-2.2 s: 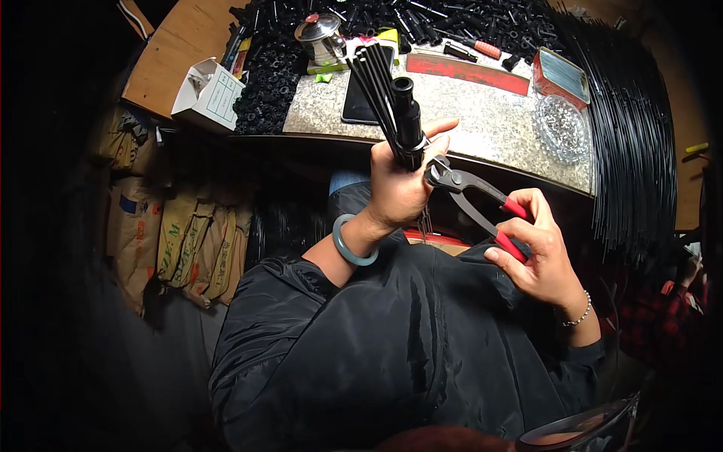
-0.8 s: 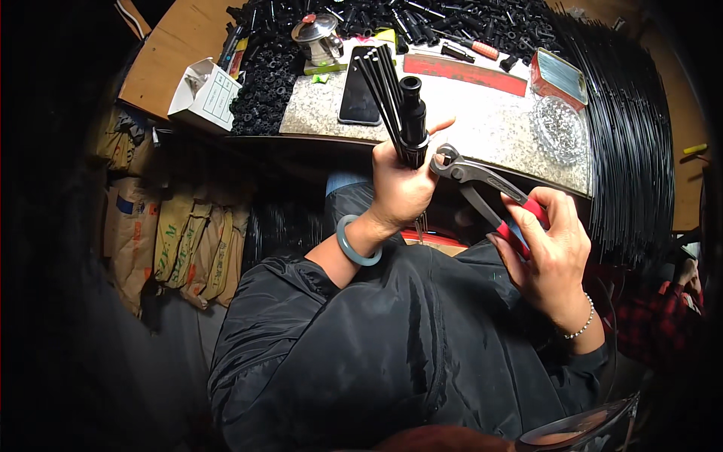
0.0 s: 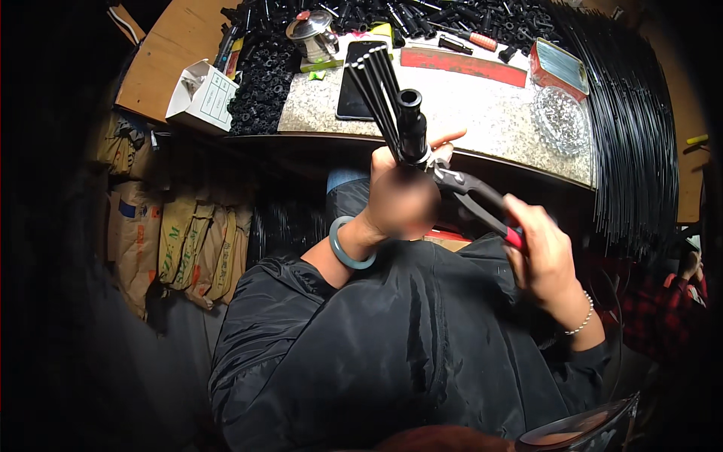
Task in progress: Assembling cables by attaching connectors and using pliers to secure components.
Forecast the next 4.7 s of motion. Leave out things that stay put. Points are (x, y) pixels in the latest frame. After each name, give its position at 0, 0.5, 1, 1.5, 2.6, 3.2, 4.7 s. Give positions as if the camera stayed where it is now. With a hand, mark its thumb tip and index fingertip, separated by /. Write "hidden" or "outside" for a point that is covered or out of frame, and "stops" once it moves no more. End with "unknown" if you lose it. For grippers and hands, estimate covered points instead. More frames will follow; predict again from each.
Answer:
red-handled pliers: (480, 203) (476, 227) (487, 206) (504, 194) (484, 204) (520, 122) (509, 169)
black umbrella rib assembly: (409, 147) (420, 150) (423, 153) (410, 129) (422, 142) (433, 155) (414, 129)
left hand: (451, 154)/(461, 134) (457, 158)/(468, 146) (454, 160)/(467, 145) (455, 133)/(463, 115) (457, 149)/(470, 140) (472, 146)/(479, 142) (443, 122)/(459, 106)
right hand: (505, 240)/(513, 199) (492, 284)/(480, 239) (503, 239)/(499, 216) (515, 226)/(528, 210) (497, 249)/(501, 250) (473, 189)/(490, 152) (532, 201)/(545, 189)

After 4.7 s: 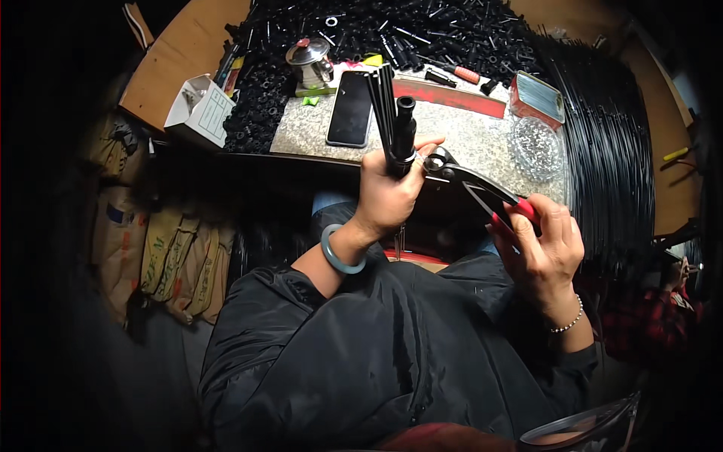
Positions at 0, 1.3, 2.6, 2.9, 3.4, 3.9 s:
red-handled pliers: (483, 192) (459, 248) (529, 138) (531, 140) (471, 247) (457, 252)
black umbrella rib assembly: (399, 156) (410, 174) (395, 172) (413, 174) (440, 193) (427, 195)
left hand: (425, 150)/(440, 136) (442, 178)/(454, 168) (435, 170)/(444, 157) (450, 171)/(459, 157) (468, 193)/(478, 176) (459, 197)/(469, 185)
right hand: (504, 221)/(516, 209) (470, 294)/(460, 263) (546, 162)/(550, 156) (554, 161)/(554, 158) (480, 193)/(492, 178) (468, 192)/(486, 181)

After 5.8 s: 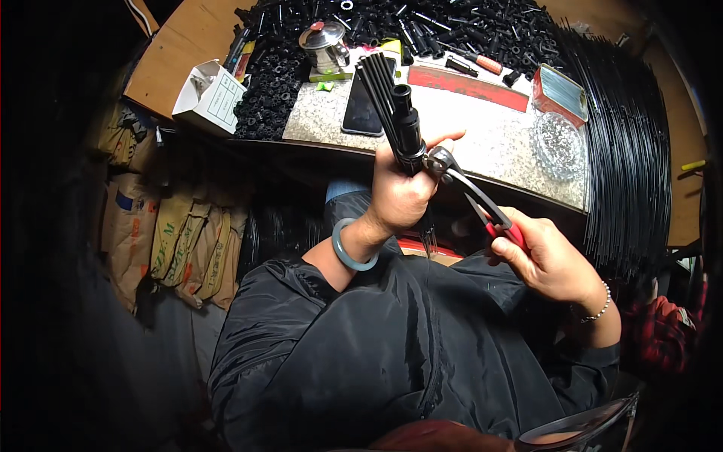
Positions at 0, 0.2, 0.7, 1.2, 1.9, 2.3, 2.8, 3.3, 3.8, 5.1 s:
red-handled pliers: (481, 203) (489, 206) (492, 203) (491, 157) (493, 151) (507, 166) (475, 218) (478, 227) (479, 141) (477, 138)
black umbrella rib assembly: (408, 149) (414, 155) (415, 151) (360, 132) (372, 153) (380, 153) (402, 157) (403, 171) (364, 151) (513, 199)
left hand: (446, 149)/(458, 132) (449, 149)/(458, 134) (450, 151)/(462, 138) (390, 99)/(415, 86) (416, 136)/(411, 93) (424, 150)/(435, 121) (444, 163)/(453, 128) (420, 178)/(453, 156) (415, 149)/(423, 132) (515, 182)/(534, 167)
right hand: (496, 244)/(487, 223) (499, 247)/(507, 246) (497, 232)/(505, 233) (506, 182)/(515, 160) (513, 181)/(523, 175) (518, 199)/(518, 204) (512, 255)/(511, 264) (512, 272)/(523, 275) (497, 171)/(509, 166) (554, 217)/(522, 165)

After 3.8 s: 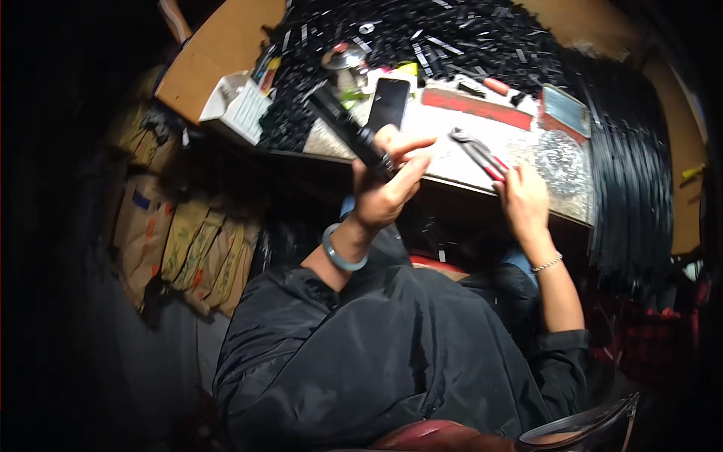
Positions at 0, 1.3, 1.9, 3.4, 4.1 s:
black umbrella rib assembly: (378, 162) (510, 202) (514, 226) (505, 208) (521, 190)
left hand: (424, 161)/(431, 145) (511, 184)/(529, 172) (472, 178)/(487, 171) (495, 187)/(503, 168) (285, 118)/(287, 109)
right hand: (501, 185)/(511, 180) (548, 215)/(519, 173) (566, 244)/(529, 210) (517, 207)/(505, 173) (525, 193)/(528, 153)

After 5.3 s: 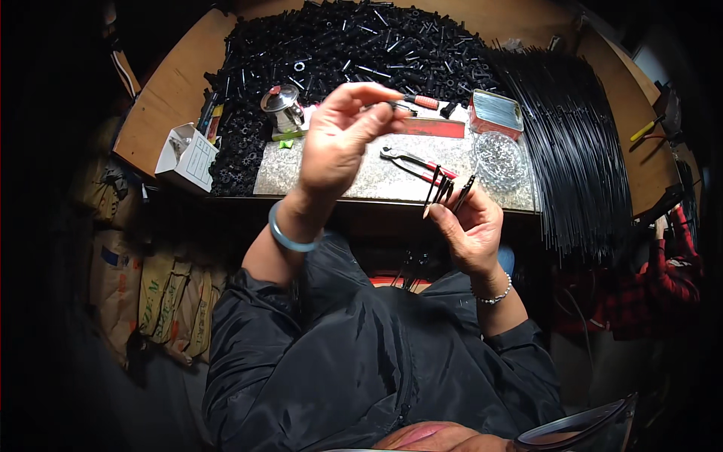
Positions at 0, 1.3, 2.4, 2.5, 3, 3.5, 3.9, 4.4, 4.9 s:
black umbrella rib assembly: (438, 215) (447, 210) (444, 209) (444, 209) (446, 216) (451, 219) (453, 221) (445, 217) (444, 234)
black plastic notched cap: (393, 108) (459, 153) (457, 160) (458, 163) (459, 176) (462, 184) (463, 191) (454, 172) (446, 179)
left hand: (378, 108)/(389, 92) (445, 144)/(462, 131) (441, 160)/(455, 141) (443, 171)/(457, 145) (447, 191)/(460, 162) (444, 200)/(457, 175) (443, 206)/(458, 183) (446, 185)/(428, 96) (459, 203)/(462, 172)
right hand: (430, 210)/(440, 205) (447, 204)/(435, 190) (443, 203)/(433, 196) (443, 203)/(433, 193) (450, 207)/(436, 193) (461, 212)/(442, 203) (462, 214)/(441, 207) (456, 210)/(436, 203) (444, 208)/(444, 210)

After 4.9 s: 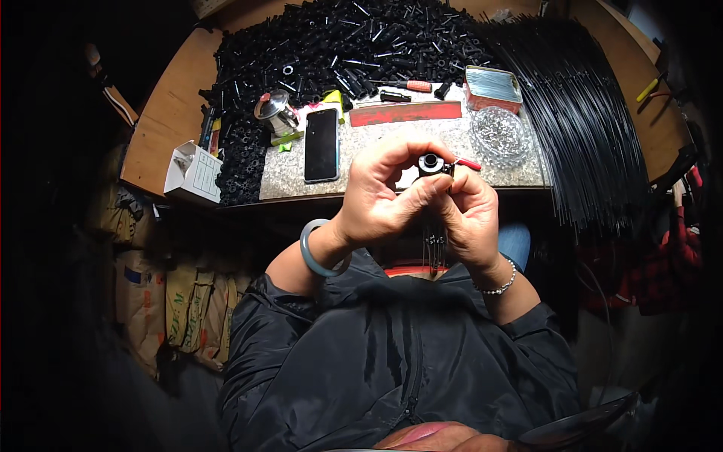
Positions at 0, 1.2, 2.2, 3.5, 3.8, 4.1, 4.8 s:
red-handled pliers: (463, 163) (463, 163) (463, 163) (443, 187) (436, 187) (433, 234) (437, 239)
black umbrella rib assembly: (434, 220) (420, 170) (393, 211) (362, 179) (365, 182) (371, 203) (382, 207)
black plastic notched cap: (430, 163) (417, 138) (391, 195) (362, 159) (365, 163) (372, 186) (383, 192)
left hand: (444, 187)/(445, 153) (429, 151)/(427, 91) (424, 197)/(424, 151) (380, 150)/(393, 133) (384, 153)/(395, 137) (395, 170)/(412, 153) (404, 180)/(420, 162)
right hand: (433, 193)/(435, 195) (416, 181)/(413, 160) (400, 212)/(415, 188) (482, 207)/(483, 190) (481, 216)/(493, 206) (464, 295)/(456, 262) (465, 293)/(443, 253)

